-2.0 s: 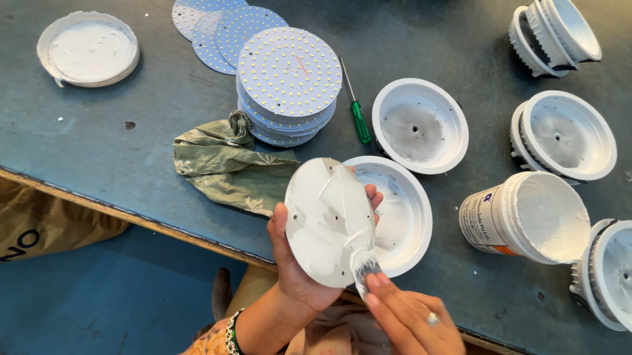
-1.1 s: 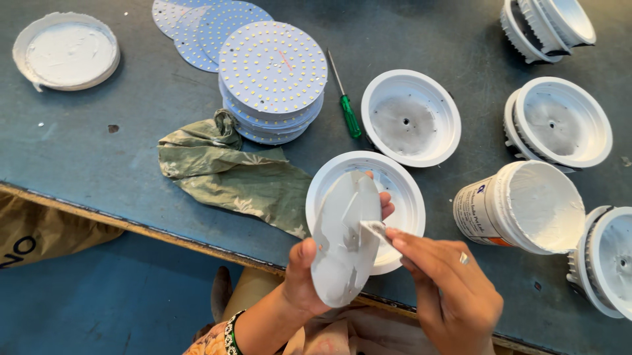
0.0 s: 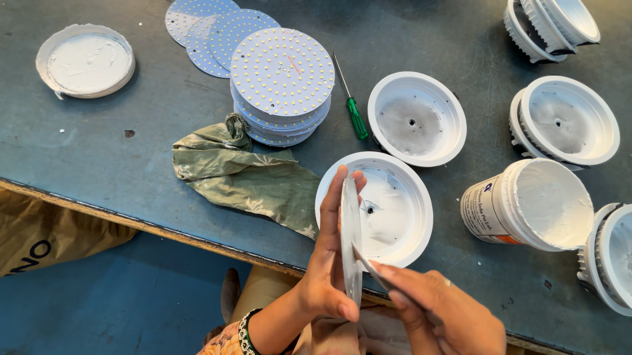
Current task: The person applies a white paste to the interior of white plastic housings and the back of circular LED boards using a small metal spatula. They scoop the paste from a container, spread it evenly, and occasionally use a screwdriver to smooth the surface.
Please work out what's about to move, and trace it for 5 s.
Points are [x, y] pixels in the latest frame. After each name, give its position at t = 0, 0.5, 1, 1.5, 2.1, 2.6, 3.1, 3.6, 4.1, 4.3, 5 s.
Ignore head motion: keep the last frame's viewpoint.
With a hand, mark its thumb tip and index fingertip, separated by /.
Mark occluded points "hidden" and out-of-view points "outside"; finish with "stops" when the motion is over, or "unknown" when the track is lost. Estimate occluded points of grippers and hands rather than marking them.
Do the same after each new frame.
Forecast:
round LED board: [352, 242] [337, 234] [336, 226] [333, 225] [330, 222] [326, 223] [327, 229] [328, 229] [321, 223] [336, 233] [347, 217]
small metal spatula: [373, 272] [370, 258] [352, 270] [370, 262] [368, 285] [360, 289] [374, 285] [351, 300] [364, 307] [392, 264] [433, 285]
left hand: [346, 314]/[337, 173] [285, 228]/[344, 169] [286, 220]/[337, 167] [268, 214]/[337, 163] [273, 217]/[323, 162] [280, 236]/[307, 161] [293, 249]/[316, 163] [298, 251]/[314, 162] [256, 211]/[333, 163] [271, 202]/[360, 174] [353, 255]/[361, 146]
right hand: [397, 295]/[389, 269] [400, 288]/[396, 272] [382, 296]/[381, 282] [408, 294]/[398, 281] [383, 312]/[383, 305] [383, 325]/[384, 310] [390, 305]/[380, 285] [381, 331]/[372, 311] [392, 330]/[385, 312] [422, 291]/[413, 279] [452, 303]/[449, 288]

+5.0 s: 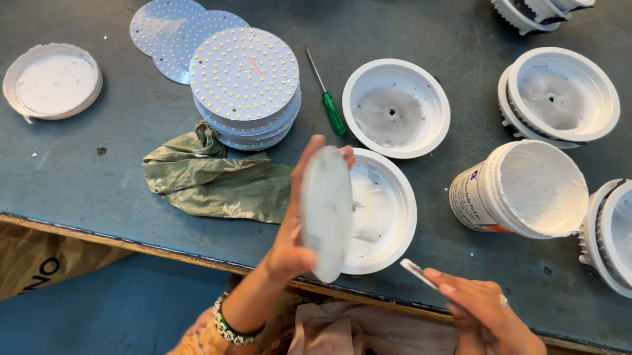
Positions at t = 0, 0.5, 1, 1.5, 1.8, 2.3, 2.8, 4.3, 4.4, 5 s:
round LED board: [327, 213] [359, 208] stops
small metal spatula: [422, 275] [466, 281] [462, 244] [472, 246] [478, 245] [469, 252] [470, 249] [479, 247] [480, 247] [469, 253]
green patterned rag: [212, 178] [212, 178] [232, 176] [237, 187] [235, 195] [214, 187] [222, 178] [228, 183] [232, 182] [223, 158]
left hand: [316, 257]/[327, 140] [370, 252]/[386, 173] [218, 187]/[231, 164] [193, 169]/[187, 150] [181, 167]/[179, 140] [190, 183]/[190, 169] [196, 172]/[194, 161] [166, 170]/[200, 147] [228, 191]/[204, 144] [202, 159]/[196, 148]
right hand: [443, 292]/[438, 277] [488, 299]/[488, 285] [484, 247]/[477, 239] [488, 250]/[483, 246] [491, 246]/[486, 237] [488, 251]/[478, 244] [488, 252]/[480, 246] [491, 245]/[485, 238] [495, 247]/[488, 240] [490, 252]/[479, 245]

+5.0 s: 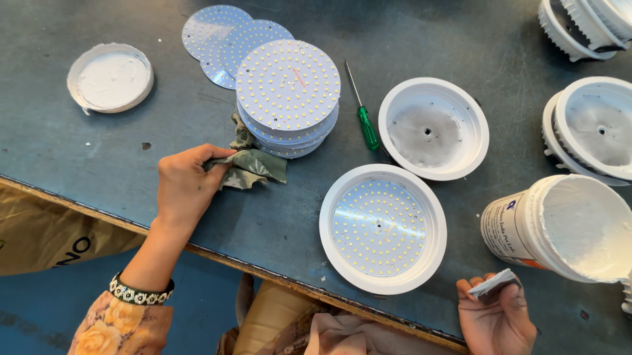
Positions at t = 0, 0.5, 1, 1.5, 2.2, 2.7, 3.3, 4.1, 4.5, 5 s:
round LED board: [379, 227] [379, 227] [378, 217] [406, 3] [393, 12] stops
small metal spatula: [495, 287] [490, 284] [474, 276] [462, 275] [465, 273] outside outside [608, 263] [585, 269] [583, 253]
white round plastic housing: [383, 229] [383, 229] [382, 219] [406, 9] [393, 9] stops
white round plastic housing: [433, 128] [433, 128] [433, 128] [433, 128] [438, 121] [431, 176] [442, 177] stops
green patterned rag: [249, 164] [291, 162] stops
white paste tub: [558, 229] [558, 229] [558, 229] [558, 229] [558, 229] [558, 229] [547, 226] [549, 250] [564, 248] [558, 243]
left hand: [229, 162]/[225, 152] [309, 264]/[318, 205] [344, 265]/[369, 259] [380, 40]/[385, 23] [410, 84]/[418, 72] [497, 258]/[507, 150] [511, 251]/[569, 178] [521, 265]/[594, 202] [516, 268]/[580, 197] [509, 281]/[555, 195]
right hand: [519, 289]/[507, 281] [514, 287]/[503, 276] [503, 279]/[494, 266] [491, 276]/[482, 263] [494, 281]/[484, 266] outside outside [568, 279]/[564, 274] outside/[602, 270] [631, 280]/[609, 256]

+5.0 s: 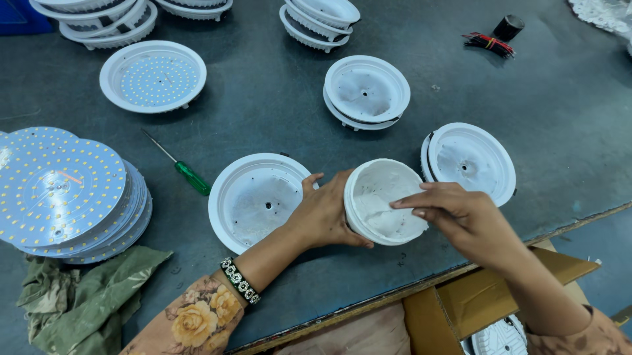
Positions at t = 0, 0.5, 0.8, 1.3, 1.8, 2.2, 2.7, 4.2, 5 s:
small metal spatula: [387, 210] [436, 206] [447, 211] [476, 198] [525, 259] [381, 277] [305, 297] [319, 300] [302, 275]
green patterned rag: [84, 301] [84, 301] [84, 301] [84, 301] [102, 291] [178, 317] [217, 342] [254, 312] [0, 352]
left hand: [369, 255]/[361, 170] [369, 253]/[360, 172] [368, 252]/[358, 173] [363, 257]/[350, 172] [138, 319]/[118, 284] [193, 344]/[193, 321] [233, 342]/[248, 311] [254, 318]/[262, 302] [66, 342]/[34, 333]
right hand: [419, 212]/[400, 203] [453, 205]/[441, 193] [461, 206]/[452, 196] [495, 196]/[476, 187] [484, 230]/[497, 252] [344, 250]/[350, 263] [276, 273]/[281, 288] [303, 274]/[292, 281] [324, 267]/[312, 258]

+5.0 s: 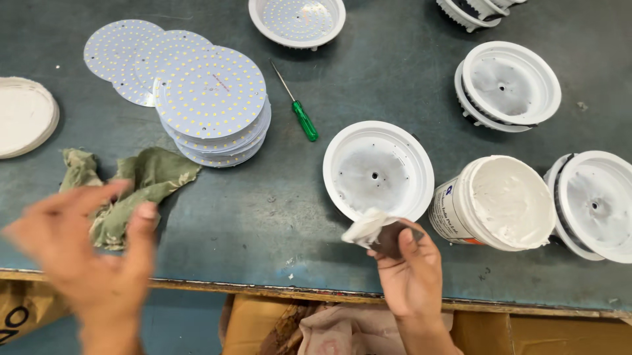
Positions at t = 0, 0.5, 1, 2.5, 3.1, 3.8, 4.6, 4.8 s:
small metal spatula: [380, 235] [405, 236] [389, 210] [347, 189] [352, 196] [357, 217] [314, 200] [318, 207]
white round plastic housing: [378, 174] [364, 174] [355, 220] [349, 218] [348, 218] [348, 216] [347, 223] [349, 224]
left hand: [176, 207]/[156, 188] [333, 144]/[331, 137] [317, 203]/[315, 181] [319, 234]/[310, 183] [320, 229]/[307, 180] [315, 221]/[308, 181] [306, 214]/[306, 181] [305, 214]/[305, 182]
right hand: [407, 235]/[394, 222] [418, 237]/[416, 211] [408, 224]/[406, 204] [358, 203]/[349, 187] [371, 209]/[357, 193] [383, 237]/[361, 221] [346, 213]/[320, 200] [345, 224]/[320, 212]

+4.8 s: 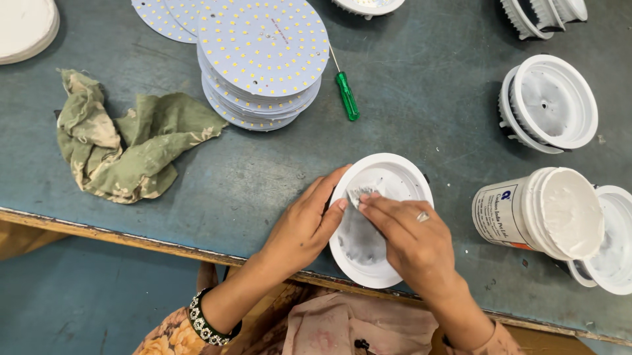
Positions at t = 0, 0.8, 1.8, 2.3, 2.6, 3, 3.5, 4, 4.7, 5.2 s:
small metal spatula: [359, 197] [379, 206] [393, 251] [394, 206] [395, 246] [394, 204] [360, 195] [352, 217] [361, 191] [354, 220]
right hand: [384, 221]/[364, 204] [397, 225]/[382, 210] [420, 269]/[398, 252] [424, 226]/[408, 209] [425, 266]/[402, 250] [418, 227]/[406, 207] [385, 220]/[368, 203] [372, 247]/[353, 226] [390, 213]/[370, 192] [368, 253]/[352, 230]

